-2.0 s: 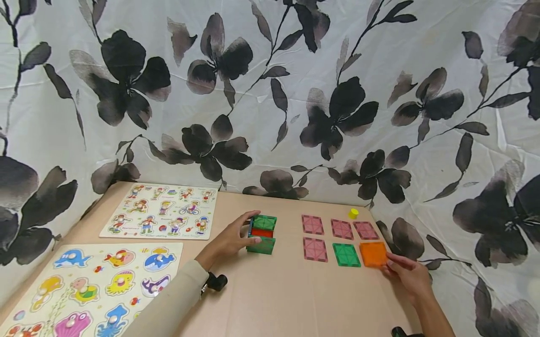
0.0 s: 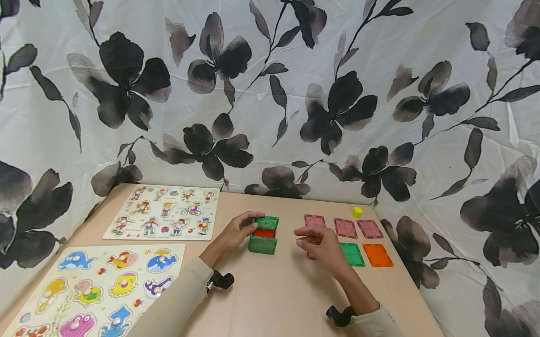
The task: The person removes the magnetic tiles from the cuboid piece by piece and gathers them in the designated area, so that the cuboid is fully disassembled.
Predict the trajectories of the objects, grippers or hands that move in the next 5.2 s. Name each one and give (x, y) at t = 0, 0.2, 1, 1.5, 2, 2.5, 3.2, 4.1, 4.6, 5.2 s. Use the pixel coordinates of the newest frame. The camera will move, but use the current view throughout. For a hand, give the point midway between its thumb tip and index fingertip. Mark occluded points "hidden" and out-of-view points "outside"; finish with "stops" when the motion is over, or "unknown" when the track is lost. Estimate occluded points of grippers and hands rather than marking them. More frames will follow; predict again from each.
green square magnetic tile: (262, 245) (262, 245) (262, 246) (263, 247) (274, 253) (291, 262) (309, 279) stops
right hand: (295, 239) (283, 242) (271, 246) (271, 248) (282, 250) (301, 257) (317, 269) (314, 260) (291, 247) (280, 226)

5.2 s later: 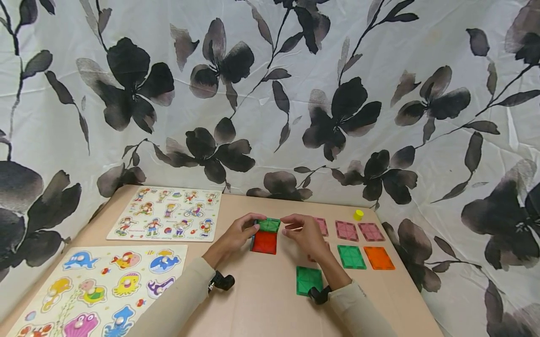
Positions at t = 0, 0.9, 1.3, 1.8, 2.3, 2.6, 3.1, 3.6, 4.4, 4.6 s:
green square magnetic tile: (268, 226) (268, 225) (269, 222) (273, 220) (284, 221) (294, 227) (312, 238) (328, 251) (342, 276) (343, 279)
right hand: (281, 227) (275, 220) (277, 216) (282, 214) (294, 215) (304, 221) (324, 231) (341, 244) (351, 265) (352, 267)

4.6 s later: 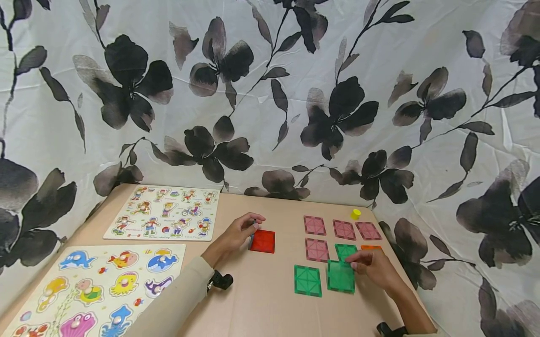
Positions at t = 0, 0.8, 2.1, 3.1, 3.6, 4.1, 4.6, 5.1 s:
red square magnetic tile: (263, 241) (263, 241) (262, 241) (263, 241) (266, 242) (275, 242) (284, 241) (296, 244)
blue square magnetic tile: (251, 241) (251, 241) (250, 237) (245, 233) (245, 236) (251, 237) (258, 234) (261, 237)
left hand: (259, 224) (259, 224) (254, 220) (242, 232) (241, 236) (247, 237) (253, 235) (256, 239)
right hand: (349, 265) (338, 261) (265, 241) (262, 244) (265, 244) (274, 244) (284, 243) (296, 246)

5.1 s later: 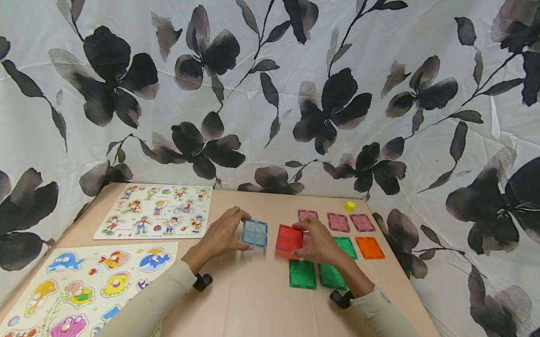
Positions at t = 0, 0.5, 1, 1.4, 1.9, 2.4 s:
red square magnetic tile: (289, 239) (304, 244) (321, 248) (335, 253) (350, 259) (358, 269)
blue square magnetic tile: (255, 233) (255, 241) (255, 246) (253, 250) (251, 256) (251, 261)
left hand: (249, 235) (250, 243) (250, 249) (248, 253) (247, 258) (247, 264)
right hand: (290, 241) (304, 246) (322, 251) (337, 256) (351, 262) (359, 272)

